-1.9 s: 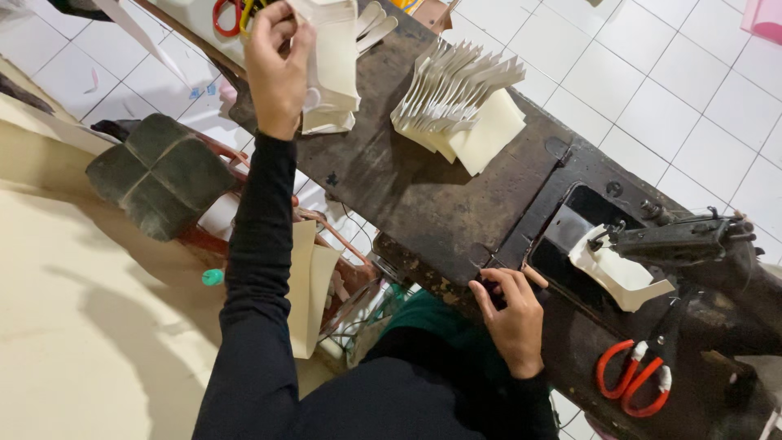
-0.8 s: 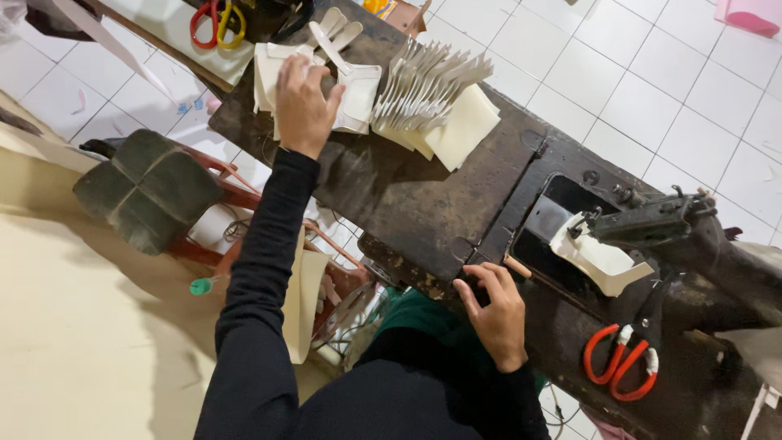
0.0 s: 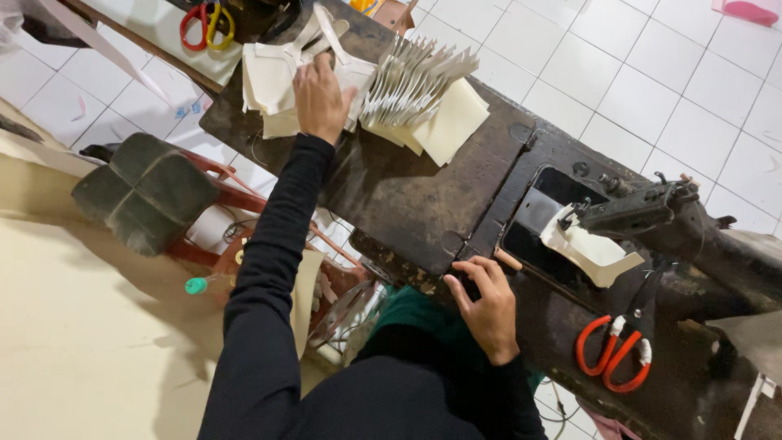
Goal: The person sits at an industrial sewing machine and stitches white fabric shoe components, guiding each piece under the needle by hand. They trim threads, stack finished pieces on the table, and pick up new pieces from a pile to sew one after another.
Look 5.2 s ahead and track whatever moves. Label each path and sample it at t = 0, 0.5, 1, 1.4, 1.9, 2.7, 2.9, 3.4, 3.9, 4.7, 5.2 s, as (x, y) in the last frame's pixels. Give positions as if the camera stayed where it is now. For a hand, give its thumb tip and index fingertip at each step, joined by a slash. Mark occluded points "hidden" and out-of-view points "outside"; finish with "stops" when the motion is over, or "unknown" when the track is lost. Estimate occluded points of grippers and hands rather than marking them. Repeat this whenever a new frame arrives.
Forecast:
white fabric shoe panel without tab: (589, 252) (589, 252) (589, 252) (589, 252) (589, 252) (580, 256) (583, 255) (587, 253) (592, 255) (576, 259) (570, 260)
single white shoe panel with long tab: (352, 78) (340, 83) (455, 201) (447, 196) stops
left hand: (358, 77)/(333, 50) (328, 80)/(324, 75) (457, 215)/(454, 193) (449, 181)/(448, 167) (515, 266)/(522, 256) (609, 279)/(623, 270) (611, 274)/(624, 271) (639, 290)/(651, 279) (634, 298)/(658, 282) (615, 304)/(632, 292) (609, 304)/(637, 291)
right hand: (447, 279)/(458, 265) (458, 284)/(470, 268) (471, 297)/(495, 274) (479, 296)/(503, 273) (522, 315)/(549, 294) (625, 284)/(634, 272) (630, 277)/(640, 266) (631, 277)/(647, 271) (634, 281)/(644, 274) (680, 270)/(678, 265) (655, 259)/(667, 238)

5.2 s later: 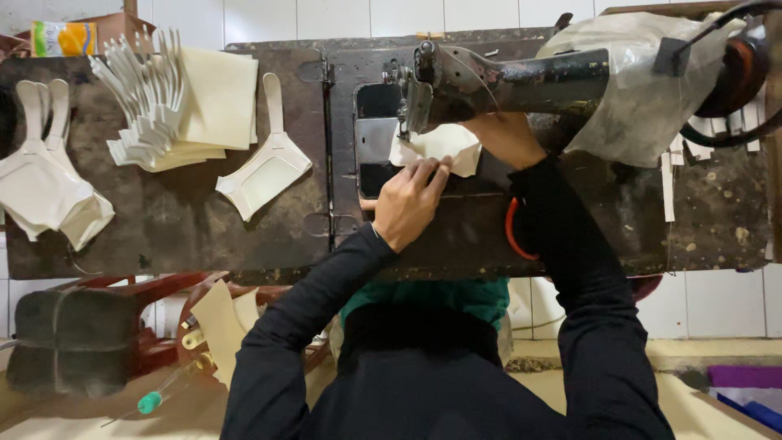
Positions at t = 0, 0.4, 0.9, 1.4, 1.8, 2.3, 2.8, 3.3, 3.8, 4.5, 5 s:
left hand: (436, 186)/(447, 158) (440, 178)/(449, 152) (426, 179)/(428, 163) (406, 178)/(416, 163) (405, 175)/(406, 161) (415, 197)/(421, 179) (412, 185)/(426, 166) (407, 171)/(421, 158) (395, 159)/(404, 151) (406, 162)/(399, 145) (402, 149)/(404, 123)
right hand: (455, 110)/(453, 81) (455, 123)/(449, 122) (452, 133)/(440, 128) (452, 122)/(455, 134) (437, 204)/(443, 181) (446, 193)/(450, 185) (454, 185)/(448, 171) (454, 177)/(445, 165) (444, 193)/(429, 173) (444, 143)/(446, 138) (443, 119)/(438, 107)

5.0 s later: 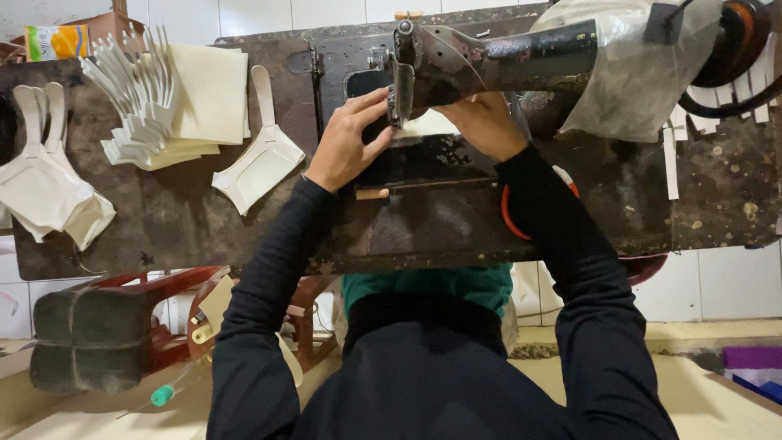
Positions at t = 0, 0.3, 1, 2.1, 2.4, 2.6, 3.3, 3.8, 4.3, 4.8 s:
white fabric shoe panel without tab: (425, 122) (374, 86) (360, 131) (357, 84) (366, 83) stops
single white shoe panel with long tab: (259, 167) (259, 167) (259, 167) (259, 167) (259, 167) (262, 157) (271, 231) (258, 183) stops
bunch of white tabbed shoe panels: (39, 189) (39, 189) (39, 189) (39, 189) (39, 189) (39, 189) (20, 182) (21, 178) (24, 194) outside
bunch of white tabbed shoe panels: (87, 218) (87, 218) (87, 218) (87, 218) (87, 218) (87, 218) (87, 218) (87, 218) (87, 218) (54, 177)
black spoked sewing machine handwheel: (736, 42) (736, 42) (736, 42) (737, 48) (707, 60) stops
left hand: (391, 131)/(391, 104) (385, 144)/(378, 123) (403, 153)/(387, 134) (390, 132)/(377, 119) (359, 160)/(344, 135) (258, 173)/(233, 151) (26, 178)/outside outside outside outside
right hand: (430, 98)/(425, 85) (430, 100)/(425, 88) (431, 102)/(426, 92) (742, 25)/(734, 23) unknown

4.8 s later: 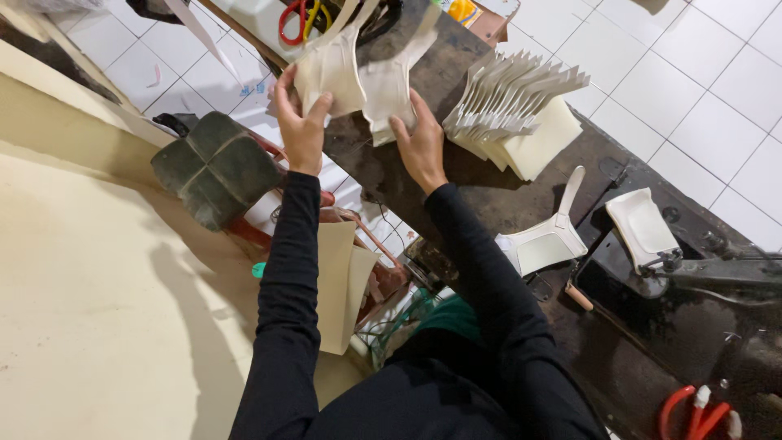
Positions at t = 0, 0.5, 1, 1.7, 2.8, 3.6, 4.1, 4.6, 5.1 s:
bunch of white tabbed shoe panels: (328, 73) (360, 91) (350, 108) stops
bunch of white tabbed shoe panels: (387, 95) (395, 125) stops
fanned stack of white shoe components: (506, 98) (506, 98) (506, 98) (511, 126) (523, 119) stops
left hand: (331, 87)/(296, 51) (398, 105)/(328, 64) (538, 269)/(539, 238) (546, 228)/(546, 208) (559, 246)/(567, 226) (663, 368)/(680, 358) (649, 373)/(663, 369) (689, 417)/(705, 414) (694, 419)/(712, 420)
right hand: (382, 111)/(408, 71) (393, 180)/(425, 127) (565, 291)/(577, 281) (579, 375)/(596, 364) (588, 377)/(604, 365) (657, 373)/(659, 359) (654, 378)/(649, 370) (679, 412)/(684, 405) (691, 418)/(699, 416)

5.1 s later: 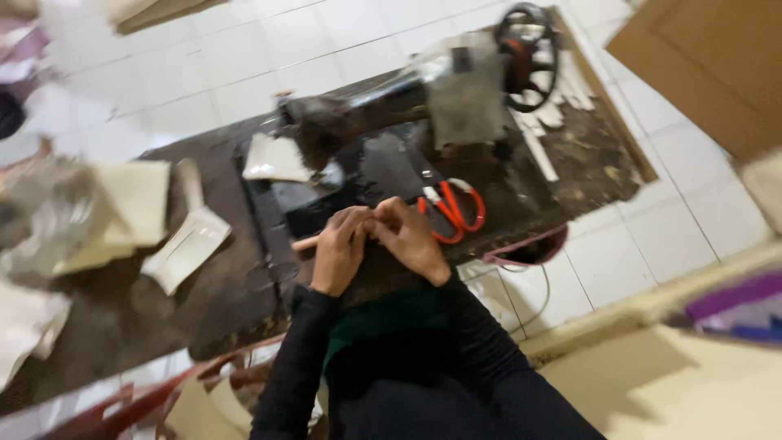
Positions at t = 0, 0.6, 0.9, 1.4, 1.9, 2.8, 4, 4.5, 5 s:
narrow white fabric strip: hidden hidden hidden hidden hidden hidden (503, 174) (352, 220) (322, 237)
left hand: (362, 223)/(366, 212) (189, 237)/(165, 227) (171, 231)/(145, 223) (212, 226)/(196, 217) (287, 190)/(278, 174) (367, 212)/(366, 201) (503, 181)/(496, 169) (345, 205)/(348, 202) (319, 220)/(315, 222)
right hand: (368, 222)/(374, 213) (305, 240)/(309, 233) (301, 238)/(304, 231) (302, 237)/(306, 230) (310, 240)/(313, 230) (391, 220)/(391, 216) (501, 200)/(512, 191) (354, 208)/(357, 197) (403, 177)/(403, 178)

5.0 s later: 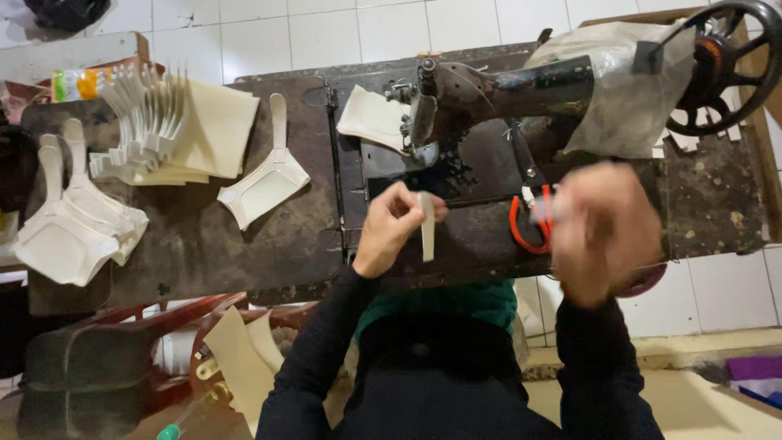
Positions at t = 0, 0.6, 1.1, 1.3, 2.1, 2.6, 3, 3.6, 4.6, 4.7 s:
white fabric shoe panel without tab: (373, 119) (373, 119) (375, 116) (372, 125) (386, 156) (385, 157) (380, 157) (377, 159) (376, 154) (374, 153)
narrow white fabric strip: (426, 226) (442, 218) (465, 147) (463, 149) (450, 156) (443, 160) stops
left hand: (429, 207)/(422, 207) (434, 201)/(434, 186) (387, 143)/(386, 130) (389, 154)/(385, 140) (413, 183)/(417, 164) (410, 188)/(409, 172) (410, 184)/(408, 173) (408, 186)/(416, 160) (402, 181)/(408, 162) (399, 186)/(406, 162)
right hand: (577, 200)/(575, 201) (524, 315)/(555, 299) (458, 124)/(455, 126) (466, 56)/(446, 56) outside (448, 154)/(448, 152) (446, 149)/(445, 146) (447, 150)/(451, 139) (460, 130)/(464, 121) (448, 72)/(429, 44)

